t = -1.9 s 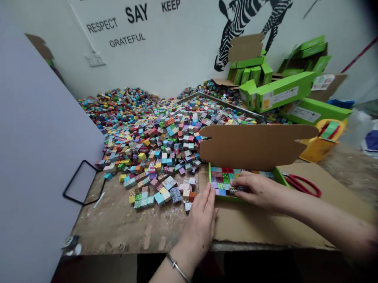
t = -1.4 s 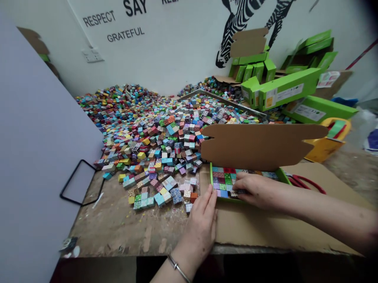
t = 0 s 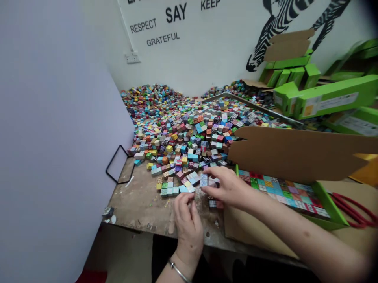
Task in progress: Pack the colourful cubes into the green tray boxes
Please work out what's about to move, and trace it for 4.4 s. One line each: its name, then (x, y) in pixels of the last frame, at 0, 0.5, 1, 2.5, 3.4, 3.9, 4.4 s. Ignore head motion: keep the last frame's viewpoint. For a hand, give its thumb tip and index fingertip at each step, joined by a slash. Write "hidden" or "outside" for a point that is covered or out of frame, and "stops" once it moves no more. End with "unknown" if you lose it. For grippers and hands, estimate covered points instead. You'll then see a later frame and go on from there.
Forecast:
blue-and-white patterned cube block: (204, 181) (264, 199) (269, 202) hidden hidden (280, 202) (280, 202)
pale pink and lilac cube bunch: (210, 183) (210, 183) (210, 183) (210, 170) (262, 190) (301, 204) (297, 203)
left hand: (191, 204)/(193, 196) (211, 209)/(218, 201) (213, 209)/(219, 202) (204, 206)/(205, 193) (244, 183)/(245, 173) (264, 205)/(268, 193) (261, 199)/(270, 199)
right hand: (204, 188)/(202, 175) (269, 193)/(290, 205) (285, 202)/(289, 206) (211, 169)/(207, 170) (267, 189)/(255, 182) (304, 204)/(293, 202) (302, 204)/(298, 209)

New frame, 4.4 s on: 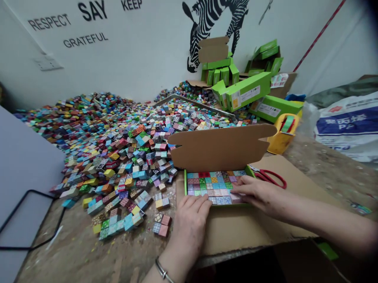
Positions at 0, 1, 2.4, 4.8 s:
pink, blue and brown cube block: (161, 225) (161, 225) (191, 224) (253, 195)
left hand: (205, 206)/(213, 202) (205, 219)/(211, 206) (188, 239)/(188, 217) (204, 206)/(210, 204)

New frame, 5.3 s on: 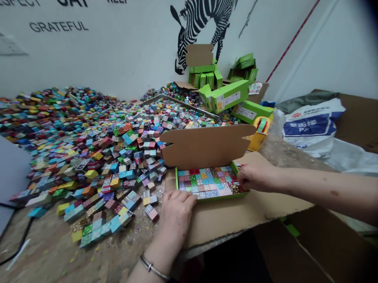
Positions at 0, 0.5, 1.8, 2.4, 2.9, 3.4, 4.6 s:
left hand: (191, 201)/(196, 200) (183, 198)/(193, 195) (190, 200)/(196, 198) stops

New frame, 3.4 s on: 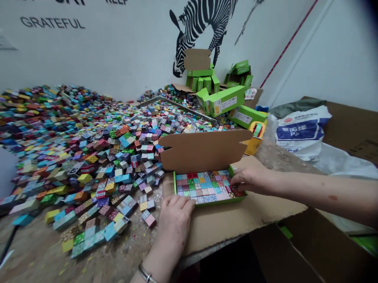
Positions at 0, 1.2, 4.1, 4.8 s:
left hand: (190, 205)/(195, 203) (191, 206)/(196, 203) (106, 244)/(87, 221) (65, 237)/(69, 223)

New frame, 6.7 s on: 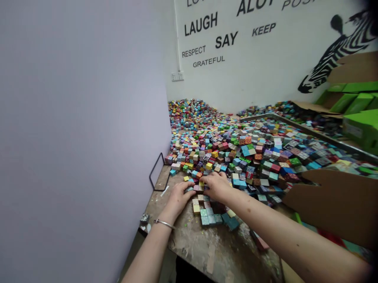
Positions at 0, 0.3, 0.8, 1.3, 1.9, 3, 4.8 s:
yellow, pink and purple cube bunch: (200, 186) (211, 182) (368, 239) (350, 235) (359, 245) (341, 232) (348, 252)
left hand: (195, 192)/(196, 185) (207, 187)/(207, 180) (347, 241)/(353, 236) (325, 233)/(339, 228) (368, 271)/(357, 240) (311, 225)/(312, 223) (224, 221)/(215, 205)
right hand: (206, 190)/(201, 184) (220, 187)/(211, 176) outside/(348, 223) outside/(352, 225) outside/(376, 248) (368, 246)/(352, 235) (351, 282)/(321, 249)

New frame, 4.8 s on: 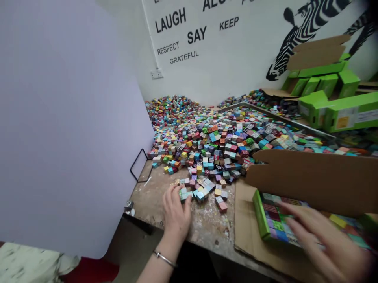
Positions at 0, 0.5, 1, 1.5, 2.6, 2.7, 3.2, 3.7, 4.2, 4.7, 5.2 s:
strip of green, red, yellow and black cubes: hidden hidden hidden (192, 185) (219, 177) (249, 189) (277, 215) (301, 218) (297, 218) (292, 218) (288, 218)
left hand: (189, 195)/(184, 185) (174, 190)/(173, 182) (169, 192)/(169, 184) (168, 193)/(170, 186) (170, 191)/(171, 186) (171, 190)/(171, 185) (190, 195)/(192, 184) (302, 255)/(306, 227) (284, 228)/(301, 227) (278, 203)/(285, 200) (282, 206)/(283, 198)
right hand: (267, 218)/(254, 202) (207, 189)/(204, 181) (200, 184)/(196, 172) (201, 204)/(187, 183) (225, 198)/(219, 165) (257, 212)/(243, 174) (304, 242)/(276, 198) (318, 236)/(311, 238) (311, 236)/(301, 239) (310, 206)/(296, 200) (305, 212)/(296, 203)

